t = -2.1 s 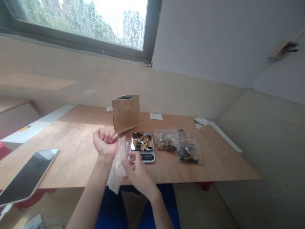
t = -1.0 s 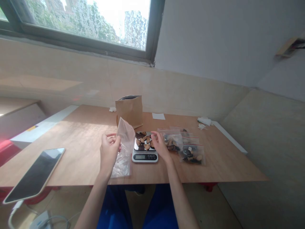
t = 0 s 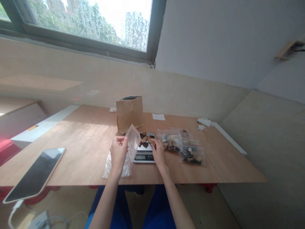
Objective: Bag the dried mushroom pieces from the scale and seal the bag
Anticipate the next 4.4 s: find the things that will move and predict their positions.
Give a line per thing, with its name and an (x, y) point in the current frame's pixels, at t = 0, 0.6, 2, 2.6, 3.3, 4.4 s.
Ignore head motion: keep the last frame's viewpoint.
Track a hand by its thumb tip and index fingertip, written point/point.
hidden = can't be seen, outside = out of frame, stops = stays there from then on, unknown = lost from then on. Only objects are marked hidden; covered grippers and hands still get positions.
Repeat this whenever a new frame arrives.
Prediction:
clear zip bag: (132, 142) (129, 145) (130, 146) (131, 147) (133, 149) (132, 147)
handful of dried mushroom pieces: (150, 141) (133, 137) (129, 150) (131, 151) hidden (131, 148)
handful of dried mushroom pieces: (151, 137) hidden (149, 140) (151, 134) (135, 140) hidden
right hand: (153, 144)/(149, 140) (134, 136)/(131, 131) (152, 140)/(148, 138) (154, 134)/(150, 133) (139, 137)/(135, 136) (154, 147)/(150, 144)

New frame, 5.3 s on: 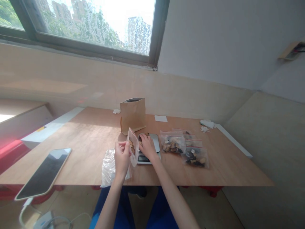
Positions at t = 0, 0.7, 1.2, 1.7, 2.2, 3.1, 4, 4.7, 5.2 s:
clear zip bag: (133, 147) (133, 148) (134, 147) (135, 145) (137, 151) (143, 153) (150, 161) stops
handful of dried mushroom pieces: (143, 137) (145, 141) (144, 135) (140, 148) (138, 151) (145, 154) (150, 164) (149, 162) (151, 164)
left hand: (130, 141)/(127, 144) (131, 141)/(127, 144) (131, 141)/(129, 144) (132, 142)/(130, 145) (132, 142)/(129, 145) (133, 143)/(134, 146) (133, 149)/(136, 149) (132, 148)/(134, 150) (138, 150)/(138, 151)
right hand: (138, 143)/(139, 136) (148, 140)/(142, 138) (145, 133)/(143, 129) (139, 145)/(134, 143) (137, 136)/(133, 134) (150, 147)/(144, 146) (170, 151)/(164, 151) (171, 152)/(165, 154) (168, 152)/(163, 154)

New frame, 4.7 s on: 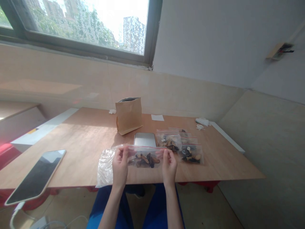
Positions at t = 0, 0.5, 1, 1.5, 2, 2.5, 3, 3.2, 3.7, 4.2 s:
left hand: (128, 147)/(131, 149) (133, 148)/(134, 150) (133, 149)/(133, 150) (136, 151)/(136, 149) (138, 151)/(139, 151) (137, 152)/(138, 153) (139, 154)/(140, 151) (140, 154)/(140, 152) (141, 155)/(141, 155) (142, 156)/(141, 155)
right hand: (166, 149)/(161, 152) (163, 150)/(159, 152) (163, 151)/(160, 152) (160, 152)/(158, 150) (157, 152)/(155, 149) (157, 152)/(155, 152) (155, 154)/(154, 153) (155, 154)/(154, 155) (155, 154)/(154, 155) (152, 156)/(152, 157)

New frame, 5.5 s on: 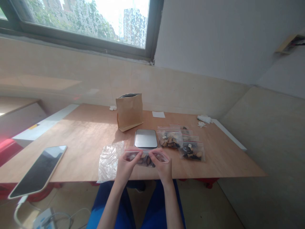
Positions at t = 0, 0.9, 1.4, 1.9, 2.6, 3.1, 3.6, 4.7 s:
left hand: (143, 152)/(142, 151) (144, 155)/(145, 157) (143, 153)/(142, 154) (146, 155)/(146, 157) (142, 152)/(142, 153) (145, 154)/(147, 155) (139, 151)/(140, 153) (139, 151)/(139, 153)

